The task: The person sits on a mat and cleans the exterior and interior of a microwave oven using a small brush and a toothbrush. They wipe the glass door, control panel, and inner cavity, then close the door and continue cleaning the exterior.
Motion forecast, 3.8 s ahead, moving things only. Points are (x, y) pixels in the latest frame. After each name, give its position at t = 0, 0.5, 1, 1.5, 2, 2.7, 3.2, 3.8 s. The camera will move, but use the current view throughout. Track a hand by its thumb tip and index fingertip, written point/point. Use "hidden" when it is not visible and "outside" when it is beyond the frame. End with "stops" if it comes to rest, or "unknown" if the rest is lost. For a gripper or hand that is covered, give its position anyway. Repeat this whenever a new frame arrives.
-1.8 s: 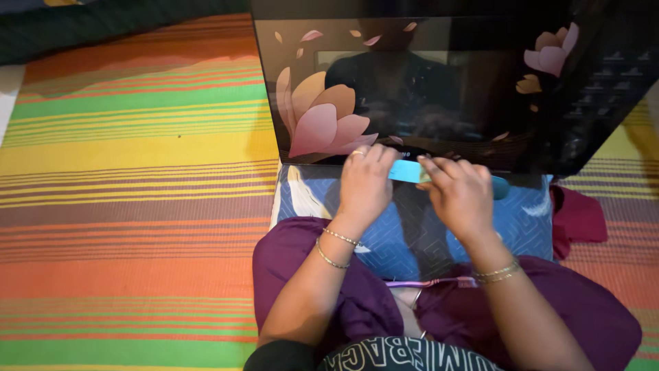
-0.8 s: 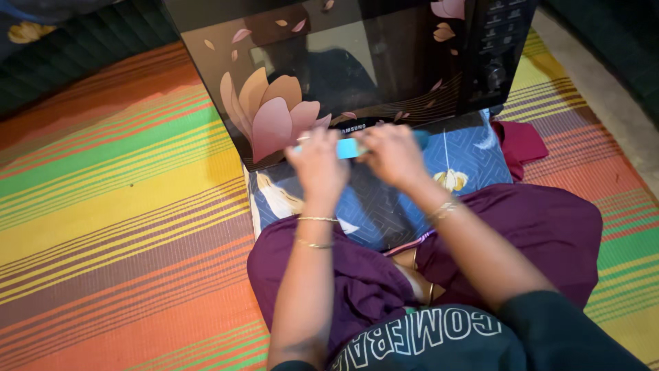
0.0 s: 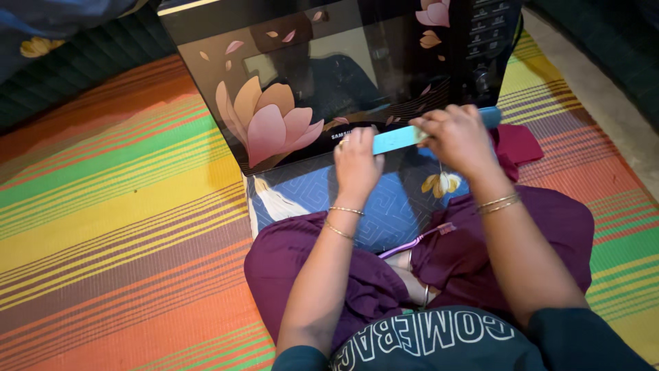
turquoise cleaning brush: (420, 133) (335, 157) (359, 151) (451, 130) (403, 132) (389, 150) (529, 52) (364, 151)
left hand: (380, 151)/(375, 132) (324, 168)/(312, 153) (344, 168)/(333, 144) (425, 152)/(421, 128) (383, 149)/(377, 128) (371, 156)/(368, 119) (362, 131)/(358, 105) (408, 247)/(407, 245)
right hand: (423, 145)/(415, 123) (337, 162)/(330, 150) (363, 163)/(354, 140) (448, 141)/(441, 119) (402, 145)/(393, 122) (413, 184)/(412, 170) (507, 96)/(510, 102) (392, 175)/(397, 172)

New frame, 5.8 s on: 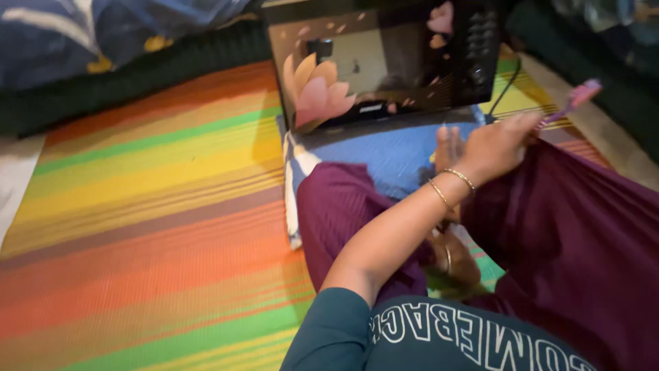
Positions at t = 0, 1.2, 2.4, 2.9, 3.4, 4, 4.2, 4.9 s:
turquoise cleaning brush: hidden (534, 65) outside (394, 70) (496, 35) (496, 10) (443, 12) (436, 12)
pink and purple toothbrush: (556, 115) (399, 146) (402, 129) (392, 144) (393, 126) (302, 90) (291, 91) (327, 95)
left hand: (524, 138)/(536, 127) (409, 133)/(402, 136) (412, 128)/(406, 129) (406, 137)/(401, 134) (403, 122)/(400, 129) (282, 77)/(298, 82) (265, 80)/(281, 86) (309, 79)/(318, 97)
right hand: (640, 164)/(640, 169) (547, 92)/(544, 104) (502, 34)/(504, 35) (409, 94)/(403, 102) (482, 68)/(486, 70) (467, 24)/(476, 27) (433, 38)/(422, 52) (441, 43)/(429, 58)

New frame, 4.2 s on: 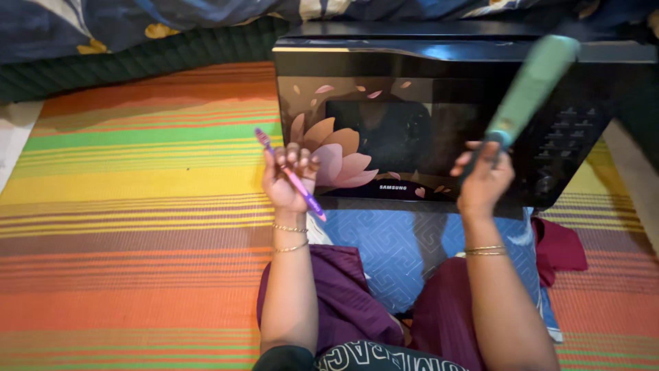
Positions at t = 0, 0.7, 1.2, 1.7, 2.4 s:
turquoise cleaning brush: (518, 108) (508, 100) (538, 117) (535, 113) (453, 131)
pink and purple toothbrush: (291, 175) (335, 183) (391, 198) (385, 191) (386, 195)
left hand: (263, 150)/(281, 164) (320, 152)/(328, 176) (393, 177)/(396, 192) (382, 167)/(386, 187) (387, 173)/(389, 192)
right hand: (493, 142)/(473, 146) (503, 144)/(481, 154) (511, 146)/(493, 157) (506, 140)/(496, 152) (443, 156)/(440, 174)

